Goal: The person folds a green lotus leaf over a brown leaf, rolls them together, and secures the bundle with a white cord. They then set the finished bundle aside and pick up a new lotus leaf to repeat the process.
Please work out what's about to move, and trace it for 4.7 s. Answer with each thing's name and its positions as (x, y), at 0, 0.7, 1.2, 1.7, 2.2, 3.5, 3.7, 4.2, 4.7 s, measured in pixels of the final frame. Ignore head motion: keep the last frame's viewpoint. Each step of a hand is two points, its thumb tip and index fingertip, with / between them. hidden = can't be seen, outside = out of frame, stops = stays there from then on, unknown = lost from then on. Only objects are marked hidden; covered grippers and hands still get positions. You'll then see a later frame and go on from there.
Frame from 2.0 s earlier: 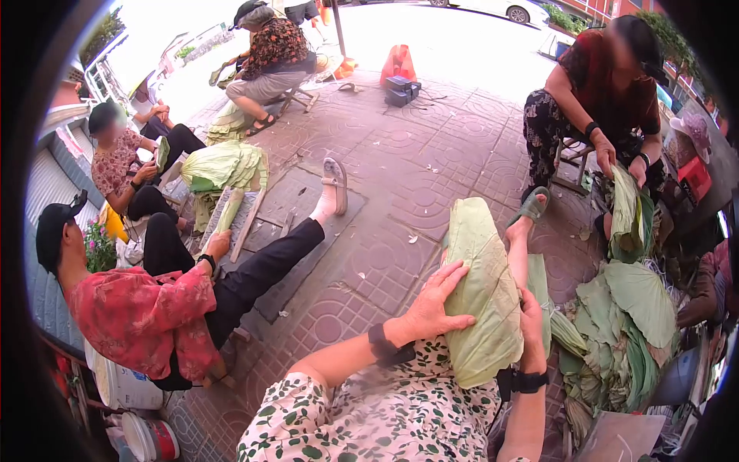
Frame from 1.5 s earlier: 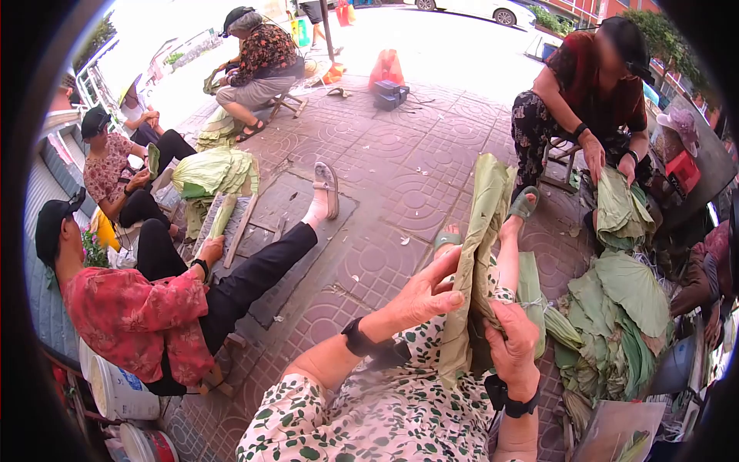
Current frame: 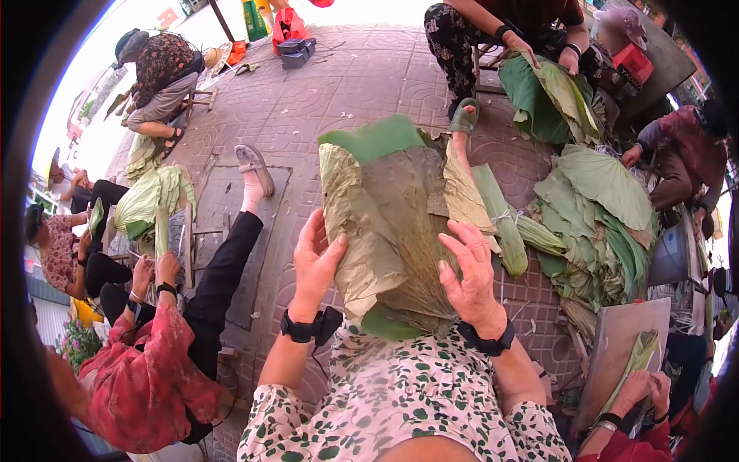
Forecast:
brown and green lotus leaves: (398, 225) (409, 212) (411, 215) (425, 227) (431, 228) (676, 320) (694, 340) (709, 357) (719, 205)
left hand: (341, 238)/(326, 211) (428, 318)/(433, 282) (398, 273)/(383, 235) (391, 266)/(370, 237) (386, 267)/(365, 237) (398, 273)/(398, 240) (393, 279)/(395, 246) (386, 277)/(388, 245) (395, 266)/(393, 241)
right hand: (446, 265)/(447, 236) (401, 273)/(392, 244) (438, 234)/(448, 200) (456, 242)/(468, 220) (462, 297)/(448, 275) (657, 369)/(673, 359) (670, 393)/(684, 388) unknown

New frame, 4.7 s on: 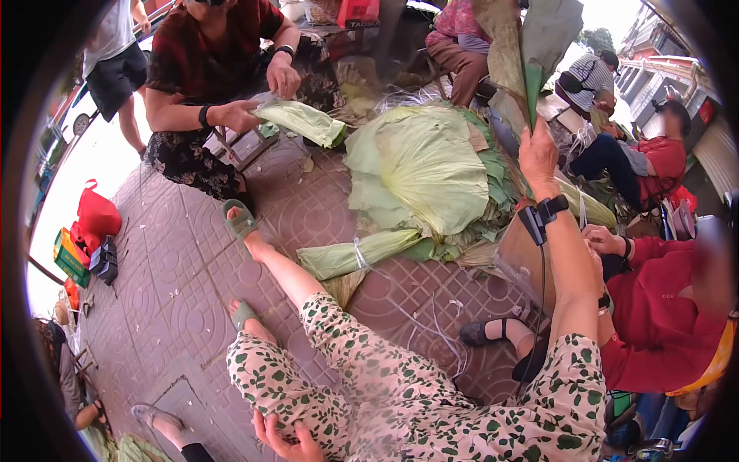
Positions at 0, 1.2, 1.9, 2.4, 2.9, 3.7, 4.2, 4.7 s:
brown and green lotus leaves: (525, 52) (438, 152) stops
rolled lotus leaf bundle tied with white cord: (358, 253) (353, 247) (365, 260) (348, 270) (306, 329) (301, 329) (282, 308) (282, 308)
left hand: (294, 425)/(273, 415) (299, 430)/(271, 424) (296, 429)/(270, 424) (285, 384)/(260, 362) (295, 378)/(275, 353) (311, 368)/(297, 346) (320, 367)/(300, 342) (309, 369)/(286, 343)
right hand: (526, 131)/(533, 112) (389, 255)/(384, 239) (394, 280)/(397, 270) (380, 300)/(378, 291) (339, 353)/(335, 343) (320, 342)/(315, 326) (315, 382)/(311, 375) (325, 392)/(319, 385)

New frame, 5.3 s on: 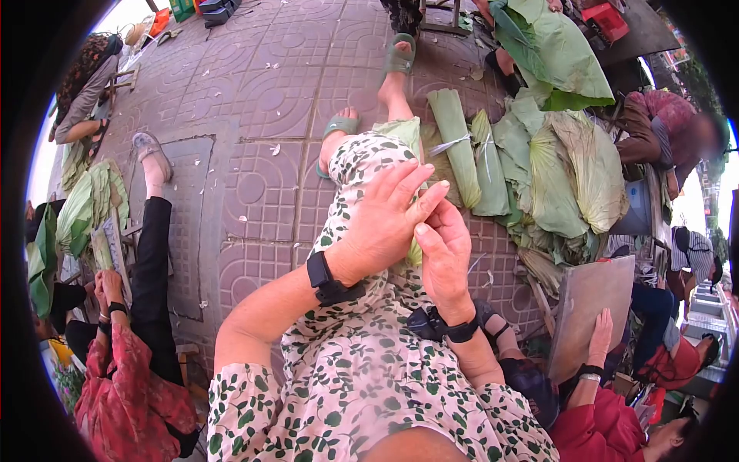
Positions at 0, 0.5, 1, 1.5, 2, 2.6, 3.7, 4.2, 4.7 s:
left hand: (416, 217)/(441, 187) (419, 221)/(442, 193) (419, 220)/(446, 191) (418, 223)/(445, 197) (415, 233)/(447, 206) (412, 235)/(442, 211) (458, 273)/(460, 275) (515, 311)/(518, 312) (510, 313)/(514, 315)
right hand: (421, 226)/(424, 188) (422, 232)/(424, 191) (423, 228)/(423, 192) (425, 231)/(422, 197) (422, 241)/(423, 201) (429, 243)/(430, 210) (481, 281)/(483, 248) (530, 323)/(532, 299) (528, 326)/(528, 304)

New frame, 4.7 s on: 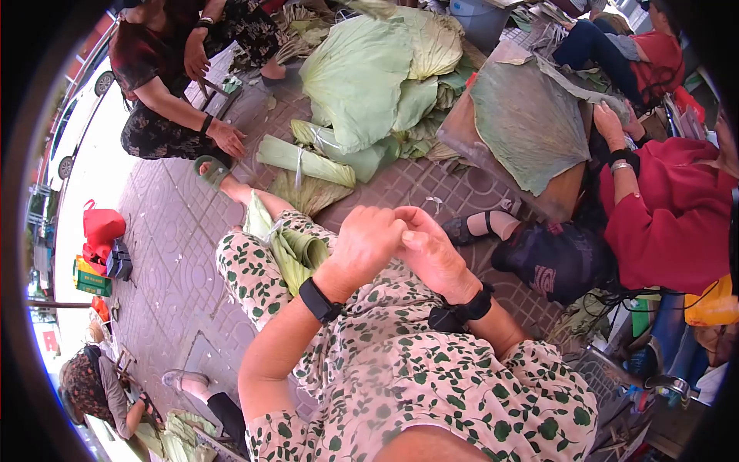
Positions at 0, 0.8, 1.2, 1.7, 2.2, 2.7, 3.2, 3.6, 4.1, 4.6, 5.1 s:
left hand: (395, 236)/(393, 237) (393, 240)/(391, 239) (381, 246)/(379, 246) (399, 246)/(401, 241) (417, 250)/(419, 246) (414, 250)/(417, 247) (404, 250)/(403, 246) (402, 258)/(402, 248) (384, 272)/(376, 271) (374, 280)/(365, 269) (370, 277)/(359, 259)
right hand: (407, 232)/(393, 214) (399, 234)/(386, 223) (385, 242)/(375, 229) (401, 238)/(391, 224) (423, 244)/(412, 230) (419, 243)/(408, 231) (406, 247)/(396, 232) (396, 257)/(386, 241) (371, 280)/(358, 265) (354, 294)/(341, 280) (346, 294)/(336, 282)

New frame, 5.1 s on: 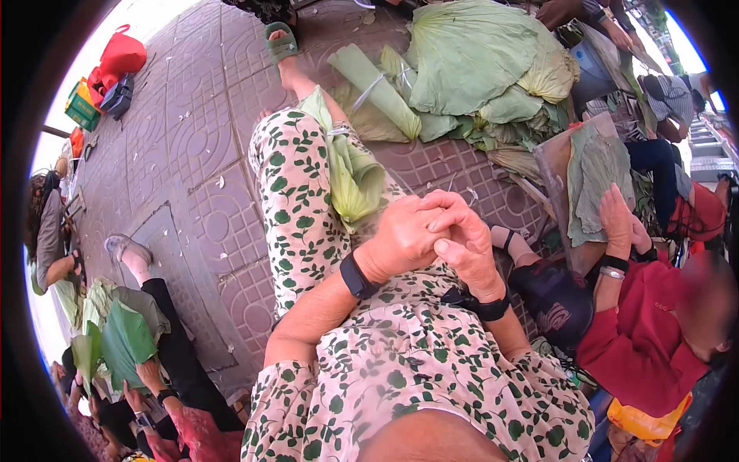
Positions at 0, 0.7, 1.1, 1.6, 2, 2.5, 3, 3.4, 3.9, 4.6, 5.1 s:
left hand: (445, 240)/(459, 219) (443, 238)/(457, 218) (443, 230)/(443, 223) (440, 233)/(435, 227) (434, 233)/(432, 224) (442, 227)/(447, 210) (431, 218)/(429, 209) (430, 214)/(430, 203) (426, 209)/(419, 209) (412, 206)/(412, 207) (380, 161)/(360, 179)
right hand: (439, 248)/(434, 230) (441, 241)/(437, 229) (432, 240)/(427, 225) (420, 240)/(416, 222) (415, 238)/(412, 223) (411, 227)/(407, 217) (406, 223)/(404, 215) (404, 218)/(401, 210) (401, 209)/(396, 197) (385, 205)/(377, 197) (411, 165)/(405, 135)

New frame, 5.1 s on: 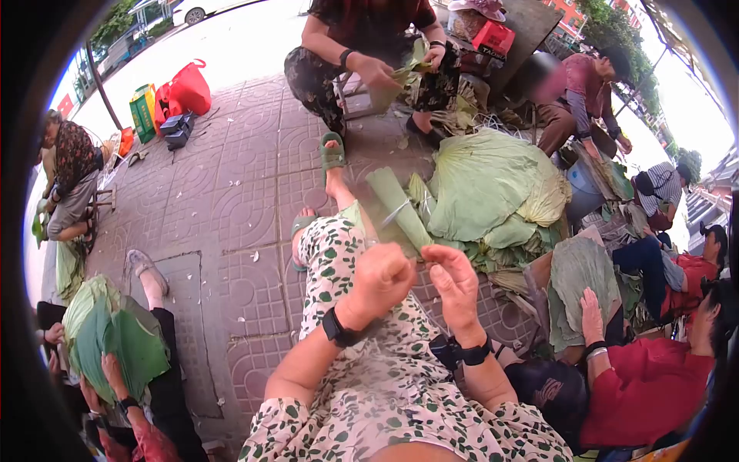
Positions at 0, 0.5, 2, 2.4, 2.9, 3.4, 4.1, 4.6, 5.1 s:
rolled lotus leaf bundle tied with white cord: (360, 225) (360, 225) (360, 225) (360, 225) (360, 225) (360, 225) (360, 225) (365, 248) (394, 260)
left hand: (410, 267)/(397, 276) (363, 246)/(357, 248) (367, 272)/(372, 265) (363, 274)/(369, 264) (345, 290)/(345, 257) (344, 299)/(340, 262) (351, 303)/(357, 292) (353, 302)/(359, 296) (351, 309)/(352, 296)
right hand: (430, 272)/(428, 252) (373, 289)/(373, 246) (369, 278)/(367, 266) (366, 274)/(362, 264) (384, 308)/(377, 302) (399, 307)/(394, 294) (386, 315)/(384, 279) (375, 318)/(362, 277) (421, 263)/(423, 238)

